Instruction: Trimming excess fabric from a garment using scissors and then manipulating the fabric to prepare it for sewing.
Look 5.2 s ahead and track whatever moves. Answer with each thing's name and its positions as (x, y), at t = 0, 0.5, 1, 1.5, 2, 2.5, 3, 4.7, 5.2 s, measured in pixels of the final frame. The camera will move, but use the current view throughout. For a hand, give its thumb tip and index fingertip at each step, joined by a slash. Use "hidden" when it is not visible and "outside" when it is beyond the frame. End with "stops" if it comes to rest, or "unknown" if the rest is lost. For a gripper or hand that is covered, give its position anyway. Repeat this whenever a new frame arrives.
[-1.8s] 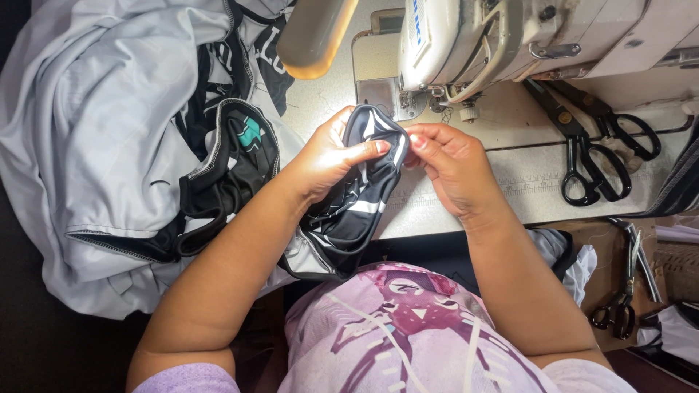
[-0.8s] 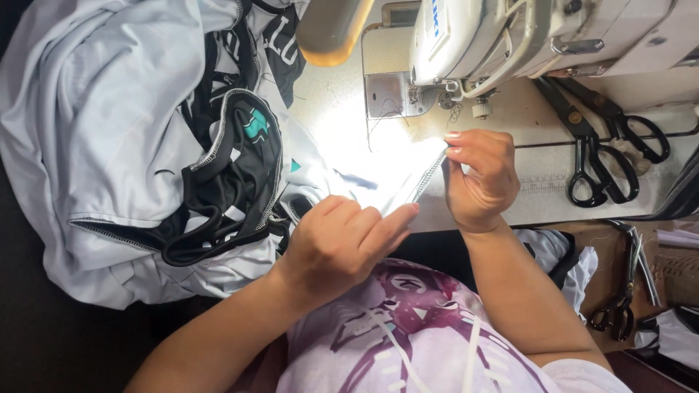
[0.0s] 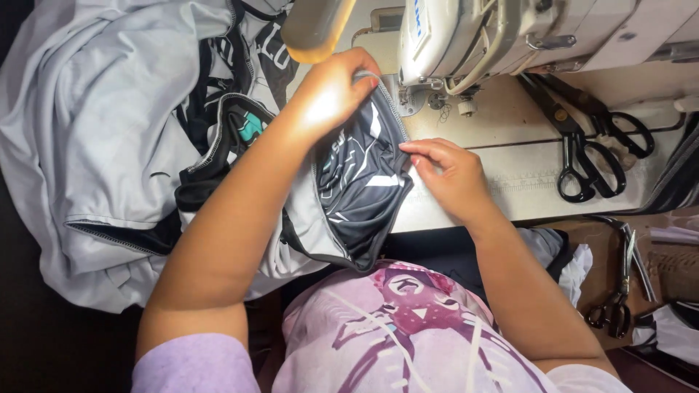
black and light gray jersey: (339, 186) (361, 202) (360, 188) (360, 187) (357, 189) (355, 183) (354, 174) (361, 165) (362, 161)
left hand: (373, 80)/(375, 80) (384, 100)/(388, 100) (404, 123)/(393, 74) (403, 124)/(396, 75) (403, 133)/(396, 75) (401, 127)/(394, 66) (396, 121)/(389, 53) (387, 64)/(373, 52) (383, 69)/(373, 64)
right hand: (417, 158)/(403, 148) (410, 158)/(405, 149) (413, 146)/(406, 132) (411, 145)/(405, 131) (413, 149)/(406, 140) (412, 142)/(404, 133) (412, 135)/(404, 124) unknown

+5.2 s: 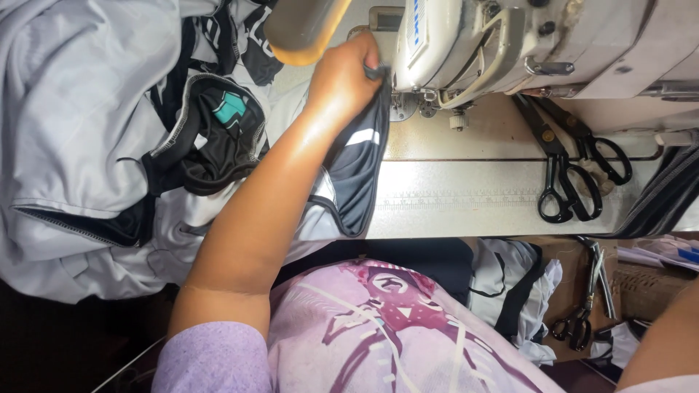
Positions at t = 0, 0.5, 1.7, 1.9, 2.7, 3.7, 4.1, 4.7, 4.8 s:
black and light gray jersey: (347, 164) (268, 184) (251, 200) (250, 198) (170, 198) (247, 202) (249, 202) (310, 220) (310, 213)
large black tailor's scissors: (555, 150) (555, 150) (367, 228) (358, 227) (348, 250) (561, 172) stops
left hand: (376, 72)/(367, 66) (225, 157)/(229, 149) (231, 194)/(212, 151) (238, 192)/(211, 147) (252, 182)/(245, 152) (211, 191)/(218, 159) (201, 160)/(213, 153) (342, 137)/(333, 146) (335, 132)/(322, 150)

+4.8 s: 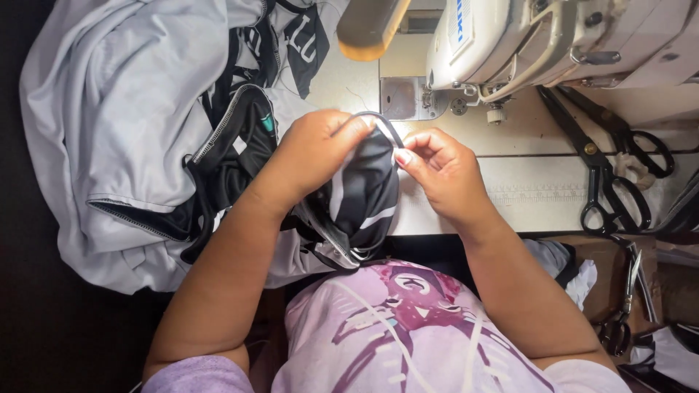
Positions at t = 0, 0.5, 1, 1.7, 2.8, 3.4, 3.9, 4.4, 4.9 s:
black and light gray jersey: (344, 202) (345, 207) (347, 205) (356, 199) (316, 165) (362, 187) (368, 201) (360, 206) (364, 213)
left hand: (370, 121)/(355, 141) (389, 164)/(380, 153) (396, 164)/(390, 144) (388, 150)/(382, 114) (416, 179)/(409, 137) (422, 146)/(416, 107) (399, 165)/(402, 118) (392, 167)/(393, 124) (408, 179)/(413, 140)
right hand: (399, 150)/(400, 143) (394, 151)/(399, 136) (405, 153)/(419, 137) (430, 171)/(407, 162) (432, 147)/(420, 137) (449, 113)/(436, 106) (438, 118)/(439, 113) (472, 70)/(466, 40) (425, 145)/(430, 132)

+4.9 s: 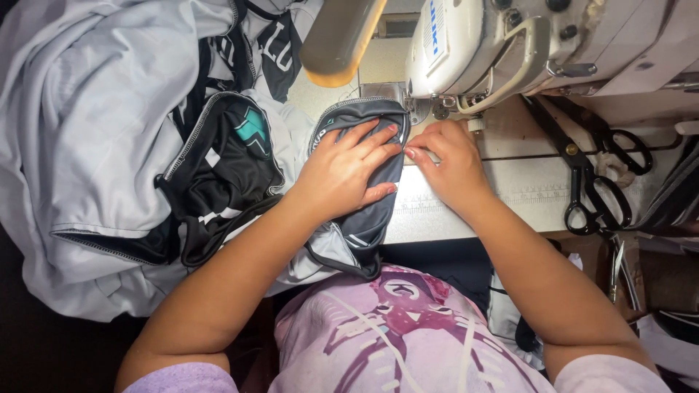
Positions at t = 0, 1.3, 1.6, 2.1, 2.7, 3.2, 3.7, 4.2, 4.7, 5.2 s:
black and light gray jersey: (349, 224) (345, 199) (342, 185) (339, 184) (338, 181) (320, 168) (316, 169) (319, 174) (324, 170) (322, 177)
left hand: (393, 187)/(397, 149) (398, 158)/(393, 122) (395, 146)/(397, 108) (396, 143)/(395, 106) (394, 144)/(397, 105) (391, 254)/(376, 223) (326, 204)/(320, 212) (374, 222)/(371, 226) (363, 212)/(369, 220) (443, 270)/(458, 212)
right hand: (409, 152)/(414, 139) (441, 127)/(417, 121) (443, 123)/(420, 108) (440, 118)/(418, 106) (440, 118)/(419, 106) (441, 133)/(427, 124) (394, 149)/(389, 148) (399, 161)/(408, 158) (390, 273)/(399, 273) (419, 200)/(419, 198)

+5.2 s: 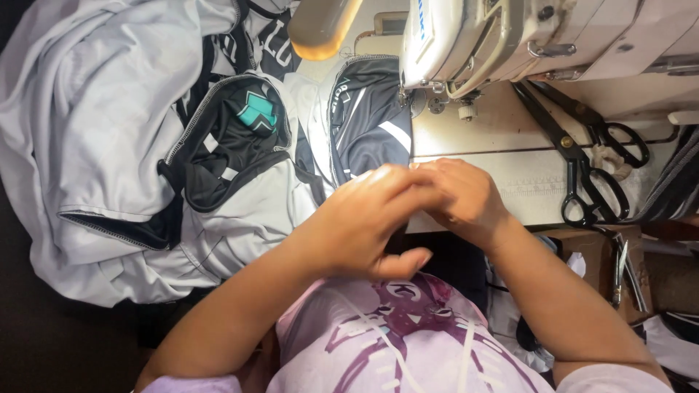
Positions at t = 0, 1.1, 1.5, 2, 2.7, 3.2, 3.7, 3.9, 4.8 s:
black and light gray jersey: (317, 164) (310, 151) (313, 154) (312, 158) (308, 157) (304, 159) (304, 155) (305, 155) (299, 152)
left hand: (431, 247)/(446, 191) (404, 169)/(405, 126) (419, 177)/(418, 138) (417, 174)/(418, 134) (412, 189)/(414, 147) (414, 183)/(415, 144) (413, 165)/(415, 125) (408, 162)/(418, 133) (401, 159)/(411, 133)
right hand: (411, 186)/(411, 184) (407, 208)/(407, 203) (414, 208)/(418, 204) (412, 202)/(415, 198) (416, 201)/(418, 196) (414, 191)/(416, 190) (414, 173)/(415, 171) (410, 167)/(412, 164) (412, 151)/(413, 152)

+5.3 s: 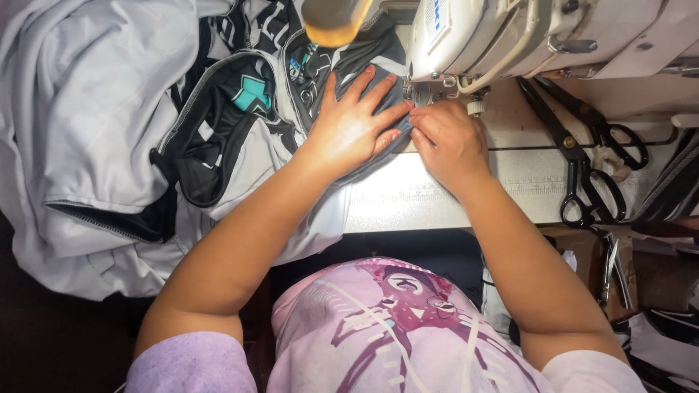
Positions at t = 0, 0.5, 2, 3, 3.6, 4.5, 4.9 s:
black and light gray jersey: (289, 142) (301, 145) (308, 154) (311, 154) (306, 148) (293, 145) (308, 154)
left hand: (400, 134)/(406, 104) (290, 171)/(251, 161) (441, 225)/(450, 172) (422, 178)/(419, 137) (412, 175)/(415, 144) (405, 142)/(404, 114) (406, 205)/(396, 209)
right hand: (419, 127)/(413, 123) (386, 128)/(384, 123) (415, 200)/(402, 172) (421, 188)/(420, 186) (420, 168)/(417, 164) (413, 128)/(409, 128) (410, 145)/(404, 136)

